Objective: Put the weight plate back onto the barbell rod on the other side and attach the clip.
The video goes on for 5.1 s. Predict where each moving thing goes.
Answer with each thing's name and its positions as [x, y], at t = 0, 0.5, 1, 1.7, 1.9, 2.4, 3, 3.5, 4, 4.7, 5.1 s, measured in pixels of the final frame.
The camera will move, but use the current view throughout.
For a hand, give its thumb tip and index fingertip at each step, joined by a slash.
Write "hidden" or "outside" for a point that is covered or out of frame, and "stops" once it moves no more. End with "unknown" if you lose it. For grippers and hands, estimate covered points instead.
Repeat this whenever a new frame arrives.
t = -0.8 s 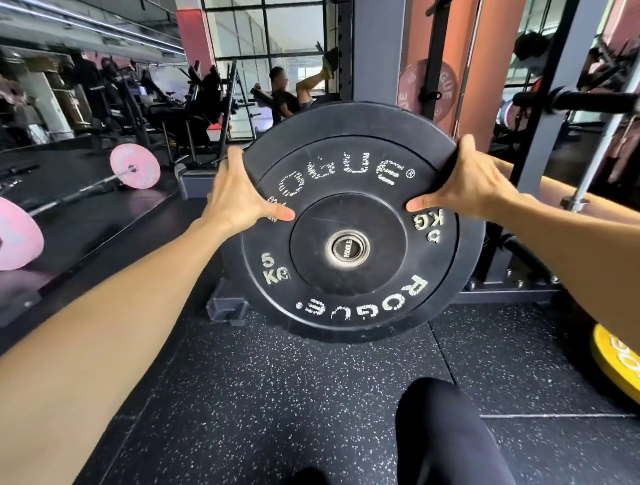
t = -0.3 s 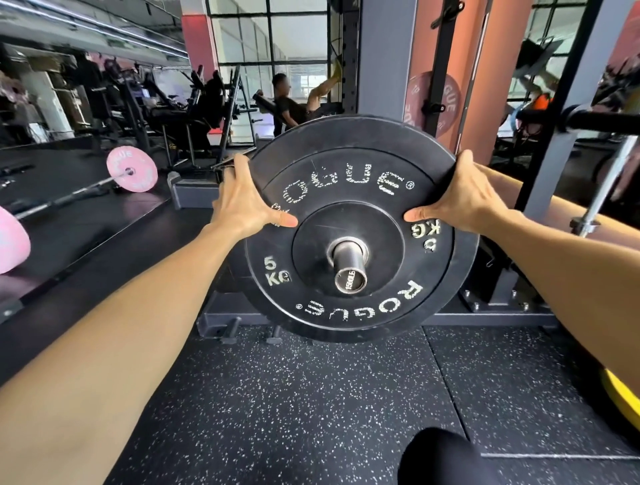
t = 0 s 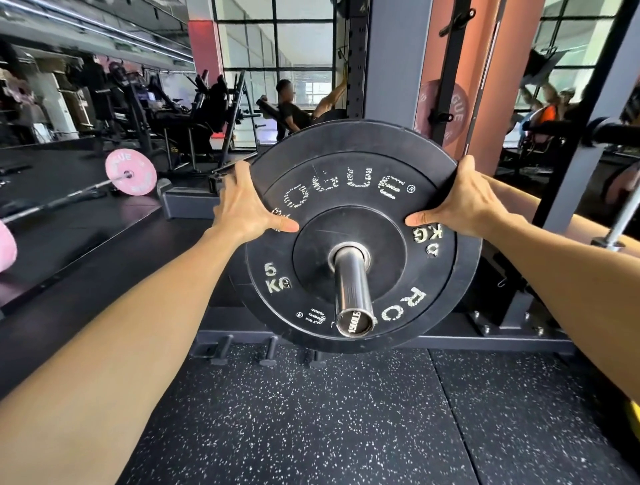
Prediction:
black 5 kg Rogue weight plate: [352, 243] [349, 215] [348, 202] stops
black barbell collar clip: [226, 182] [226, 182] [226, 182] [226, 182] [226, 182] [226, 182] [230, 183] [212, 181] [218, 174] [313, 214] [345, 292]
left hand: [301, 228]/[254, 173] [310, 196]/[273, 151] [314, 185]/[283, 145] [254, 162]/[230, 138] [213, 142]/[196, 129] [199, 152]/[194, 147] [224, 190]/[221, 185] [200, 186]/[202, 183] [196, 176]/[201, 166] [294, 184]/[301, 206] [324, 260]/[331, 289]
right hand: [405, 226]/[453, 180] [390, 197]/[426, 164] [383, 187]/[414, 158] [339, 139]/[372, 111] [281, 107]/[304, 90] [242, 139]/[252, 138] [248, 185]/[252, 188] [227, 178]/[233, 174] [248, 161]/[261, 181] [372, 185]/[360, 203] [399, 251]/[387, 303]

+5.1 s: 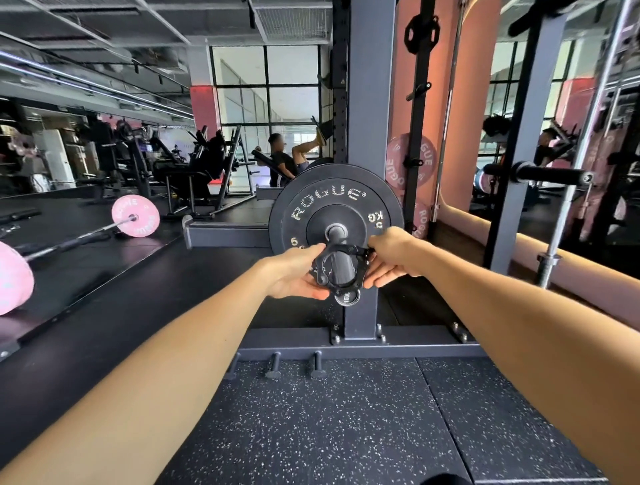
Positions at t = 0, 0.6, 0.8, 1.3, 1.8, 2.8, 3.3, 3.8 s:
black barbell collar clip: [340, 268] [348, 295] [347, 280] [343, 265] [340, 250] [339, 239] [333, 238] [339, 237]
left hand: [326, 249]/[330, 271] [332, 268]/[323, 279] [330, 259]/[324, 270] [328, 246]/[330, 261] [327, 230]/[328, 244] [325, 227]/[328, 235] [327, 225]/[331, 234] [335, 210]/[338, 234]
right hand: [371, 241]/[365, 272] [377, 280]/[369, 293] [366, 268]/[366, 281] [360, 251]/[362, 262] [354, 236]/[356, 245] [355, 225]/[353, 232] [343, 217]/[341, 223] [359, 219]/[358, 227]

